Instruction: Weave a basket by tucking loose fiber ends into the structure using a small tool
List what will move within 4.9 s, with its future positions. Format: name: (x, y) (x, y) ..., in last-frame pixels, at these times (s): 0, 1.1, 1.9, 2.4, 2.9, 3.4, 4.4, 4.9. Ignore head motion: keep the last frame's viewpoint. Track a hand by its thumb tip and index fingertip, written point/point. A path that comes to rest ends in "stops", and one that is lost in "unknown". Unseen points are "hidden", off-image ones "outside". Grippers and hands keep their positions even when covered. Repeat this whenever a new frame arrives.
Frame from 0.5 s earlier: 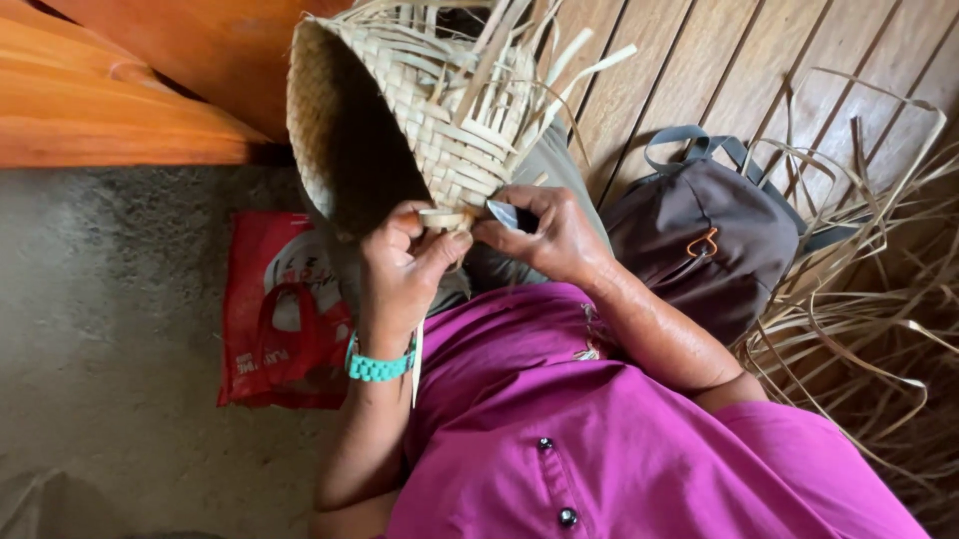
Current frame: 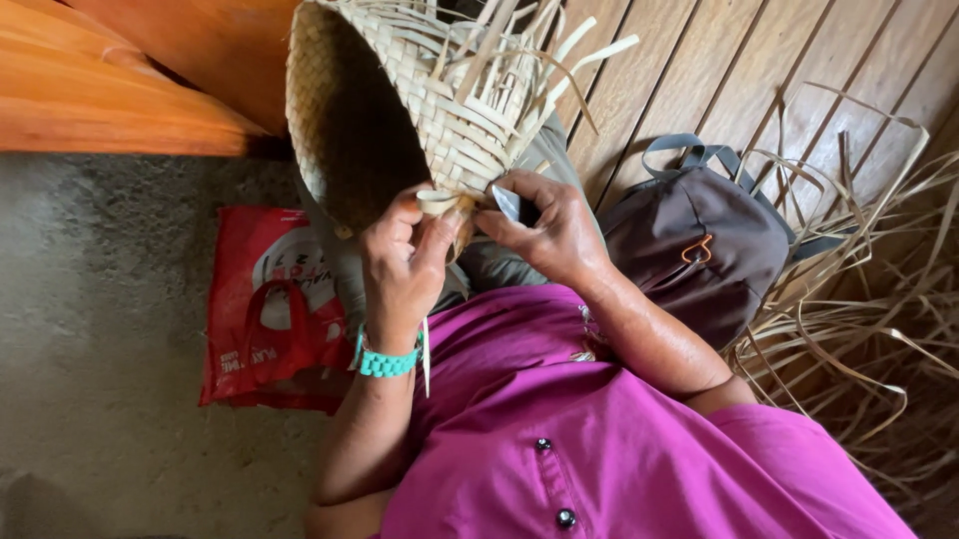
woven straw basket: (408, 102) (376, 105) (392, 150) (403, 150) (418, 149) (413, 147) (398, 138) (398, 138)
small metal blade tool: (508, 204) (545, 229) (481, 213) (491, 212) (492, 200) (470, 207) (508, 166) (496, 205)
tan fiber strip: hidden hidden (441, 267) (473, 267) (473, 262) (390, 299) (512, 190) (544, 215)
left hand: (463, 215)/(453, 204) (383, 215)/(346, 187) (411, 263)/(433, 212) (484, 244)/(488, 232) (476, 237)/(475, 241) (415, 259)/(410, 243) (486, 225)/(464, 226) (480, 246)/(482, 244)
right hand: (476, 220)/(482, 206) (531, 248)/(541, 245) (492, 230)/(482, 222) (498, 230)/(494, 222) (505, 212)/(500, 203) (489, 218)/(483, 201) (512, 223)/(513, 173) (508, 230)/(498, 208)

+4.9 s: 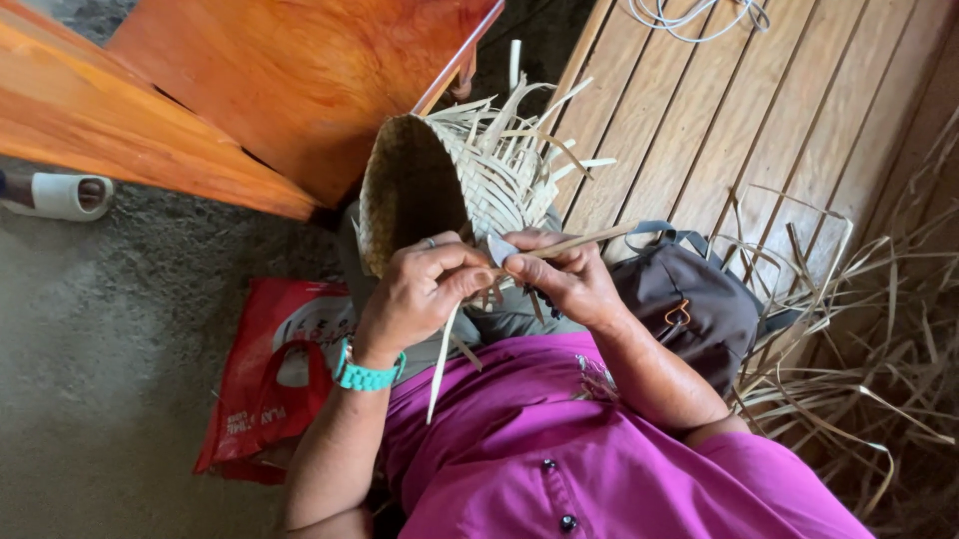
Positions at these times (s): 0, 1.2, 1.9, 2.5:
small metal blade tool: (501, 249) (506, 309) (562, 314) (521, 268)
tan fiber strip: (539, 253) (528, 297) (494, 284) (543, 272)
left hand: (491, 271)/(492, 273) (493, 301)/(474, 312) (473, 273)/(471, 271) (492, 291)/(504, 276)
right hand: (510, 267)/(502, 251) (519, 323)/(509, 313) (575, 322)/(563, 311) (523, 286)/(523, 276)

